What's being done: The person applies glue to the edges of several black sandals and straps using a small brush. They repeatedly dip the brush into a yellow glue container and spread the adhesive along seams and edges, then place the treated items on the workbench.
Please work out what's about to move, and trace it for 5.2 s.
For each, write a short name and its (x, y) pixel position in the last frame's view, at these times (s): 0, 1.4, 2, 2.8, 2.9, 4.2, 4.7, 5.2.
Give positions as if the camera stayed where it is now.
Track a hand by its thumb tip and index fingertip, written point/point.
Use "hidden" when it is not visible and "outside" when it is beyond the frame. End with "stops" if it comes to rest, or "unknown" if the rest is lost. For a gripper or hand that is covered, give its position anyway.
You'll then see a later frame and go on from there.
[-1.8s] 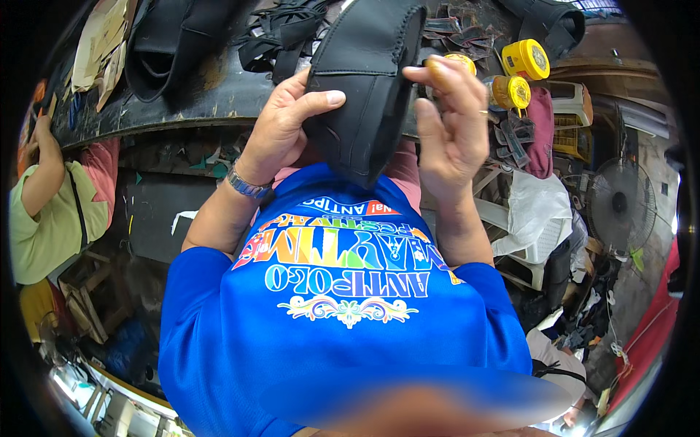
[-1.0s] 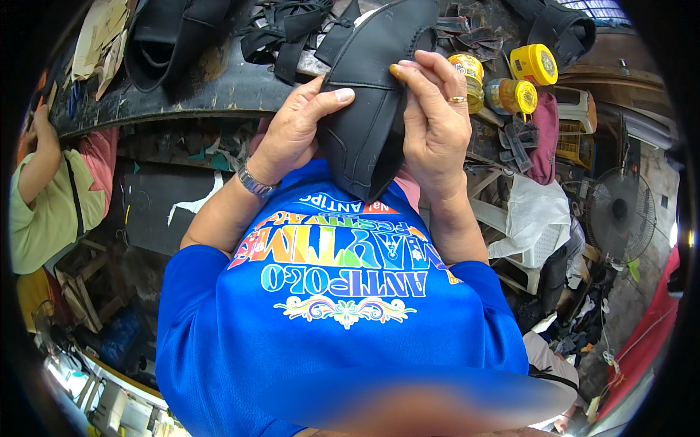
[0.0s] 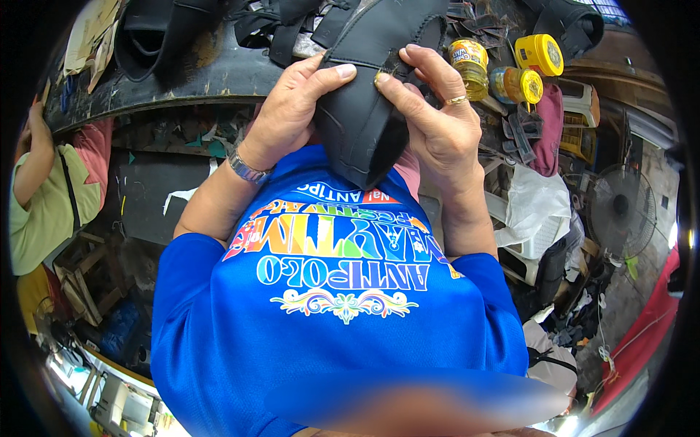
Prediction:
black leather shoe upper: (372, 82) (354, 69) (380, 83) (375, 91) (375, 92) (374, 95) (370, 94) (377, 84)
left hand: (344, 67)/(366, 56) outside (369, 23)/(391, 27) (369, 30)/(391, 36) (369, 30)/(391, 35) (367, 30)/(382, 41) (363, 29)/(378, 39) (358, 20)/(380, 21)
right hand: (404, 99)/(380, 81) (445, 117)/(462, 87) (466, 112)/(463, 81) (422, 93)/(403, 58) (423, 94)/(403, 59) (433, 85)/(417, 75) (419, 95)/(395, 93) (518, 65)/(572, 45)

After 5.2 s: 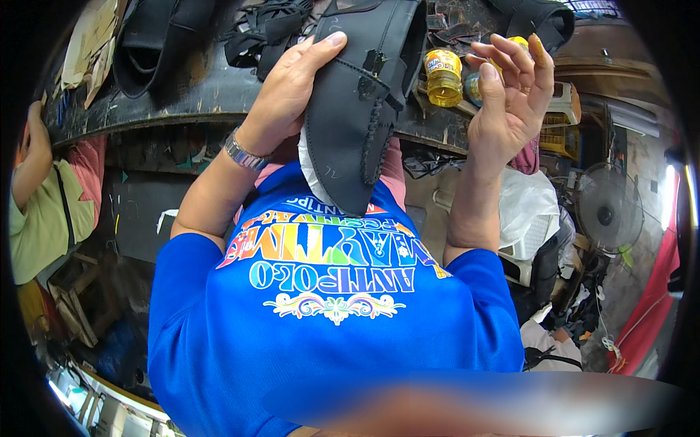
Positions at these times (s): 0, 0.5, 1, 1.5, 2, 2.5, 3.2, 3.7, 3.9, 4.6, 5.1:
black leather shoe upper: (355, 96) (356, 92) (354, 100) (374, 86) (404, 44) outside outside outside outside outside outside
left hand: (336, 38)/(357, 38) (339, 35)/(364, 36) (339, 37)/(361, 43) (352, 55)/(378, 54) (292, 19)/(323, 7) (297, 27)/(319, 24) (328, 115)/(332, 107) (331, 129)/(335, 114) (331, 128)/(335, 113) (341, 116)/(337, 107) (255, 44)/(300, 28)
right hand: (485, 66)/(534, 39) (430, 95)/(416, 70) (405, 103)/(375, 100) (466, 60)/(541, 25) (511, 11)/outside unknown

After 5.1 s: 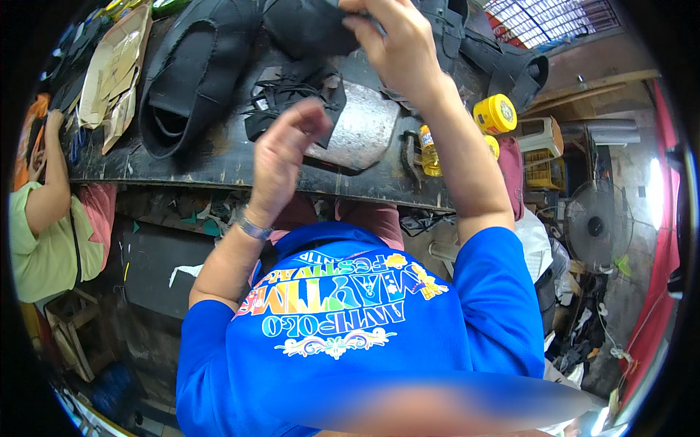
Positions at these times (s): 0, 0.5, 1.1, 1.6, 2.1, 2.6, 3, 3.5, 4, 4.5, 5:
black leather shoe upper: (310, 24) (342, 131) (354, 145) (375, 153) (373, 158) (371, 160) (371, 161) (369, 163) (372, 165) (371, 139) (319, 194)
left hand: (280, 129)/(315, 112) (315, 114)/(337, 108) (333, 148)/(352, 136) (358, 153)/(373, 148) (357, 157)/(369, 153) (355, 157)/(369, 148) (354, 158)/(368, 152) (354, 155)/(368, 154) (357, 155)/(370, 155) (352, 173)/(372, 152) (295, 126)/(324, 132)
right hand: (354, 26)/outside (397, 205)/(397, 184) (417, 187)/(431, 163) (420, 171)/(423, 142) (400, 167)/(397, 143) (403, 166)/(391, 139) (401, 167)/(389, 141) (390, 171)/(386, 151) (382, 186)/(386, 168) (406, 203)/(447, 144) (415, 194)/(408, 173)

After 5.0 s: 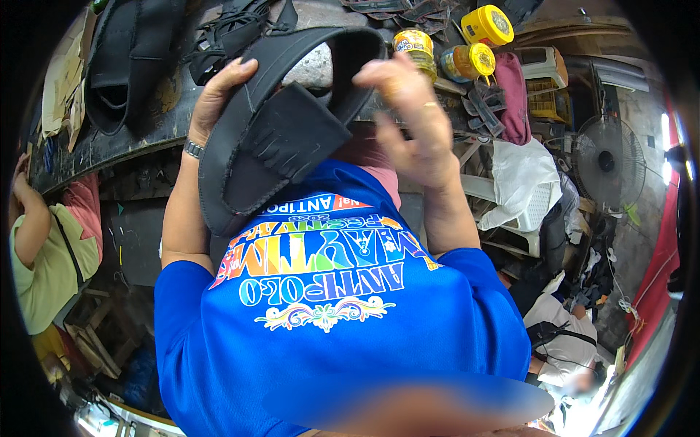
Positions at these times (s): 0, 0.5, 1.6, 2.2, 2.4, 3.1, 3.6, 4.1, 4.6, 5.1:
black leather shoe upper: (284, 126) (302, 111) (329, 108) (328, 109) (327, 112) (323, 113) (312, 93) (303, 48) (318, 2) outside
left hand: (236, 56)/(273, 55) (275, 62)/(290, 69) (314, 57)/(334, 62) (315, 60)/(335, 68) (316, 60)/(335, 68) (315, 59)/(335, 69) (254, 49)/(278, 37) (235, 33)/(280, 15) (259, 21)/outside (318, 106)/(325, 87)
right hand: (391, 108)/(371, 78) (410, 105)/(415, 79) (382, 82)/(364, 59) (376, 94)/(352, 69) (380, 97)/(350, 76) (379, 97)/(342, 97) (417, 34)/outside (361, 35)/(373, 3) outside outside

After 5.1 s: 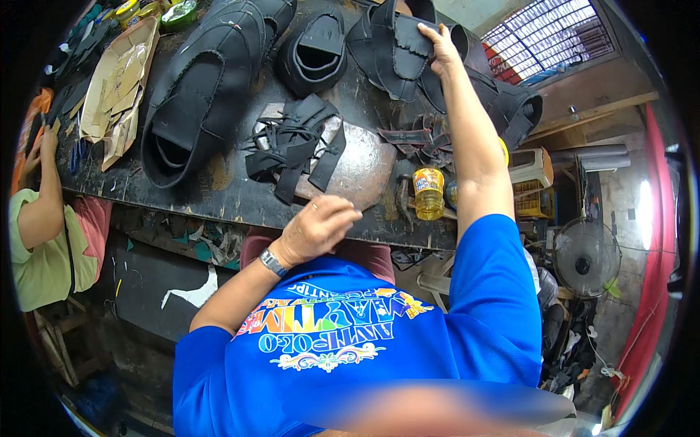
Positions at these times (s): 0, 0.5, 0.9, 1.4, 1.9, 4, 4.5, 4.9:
black leather shoe upper: (464, 55) (464, 55) (464, 55) (464, 55) (436, 48) hidden hidden hidden
black leather shoe upper: (392, 51) (378, 51) (382, 42) (375, 35) (375, 35) hidden hidden hidden
black leather shoe upper: (313, 49) (313, 49) (313, 49) (313, 49) (313, 49) (443, 134) (317, 169) (339, 191)
bunch of black leather straps: (295, 142) (295, 142) (295, 142) (295, 142) (295, 142) (283, 92) (279, 151) (279, 151)
left hand: (346, 223)/(356, 210) (346, 229)/(355, 220) (348, 228)/(355, 221) (346, 228)/(353, 220) (347, 230)/(354, 221) (288, 110)/(312, 99) (276, 163)/(317, 165) (314, 183)/(336, 178)
right hand: (416, 27)/(433, 22) (387, 73)/(388, 45) (383, 96)/(367, 67) (393, 62)/(401, 39) (432, 75)/(467, 68) (481, 166)/(549, 160) (356, 245)/(344, 241) (416, 233)/(428, 211)

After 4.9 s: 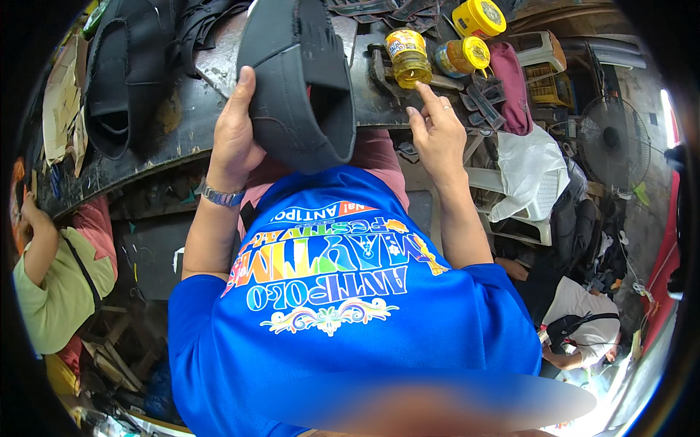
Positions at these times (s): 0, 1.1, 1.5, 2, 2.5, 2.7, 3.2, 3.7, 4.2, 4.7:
black leather shoe upper: (297, 82) (327, 89) (324, 91) (321, 96) (323, 99) (327, 99) (302, 67) (247, 130) (296, 107) (311, 104)
left hand: (254, 79)/(284, 67) (299, 80)/(322, 70) unknown
right hand: (409, 111)/(417, 83) (375, 91)/(347, 75) (361, 94)/(335, 69) (359, 105)/(327, 86) (367, 96)/(331, 95) (379, 89)/(345, 90) (360, 109)/(394, 19) (339, 102)/(297, 90) (407, 106)/(413, 76) (417, 101)/(399, 81)

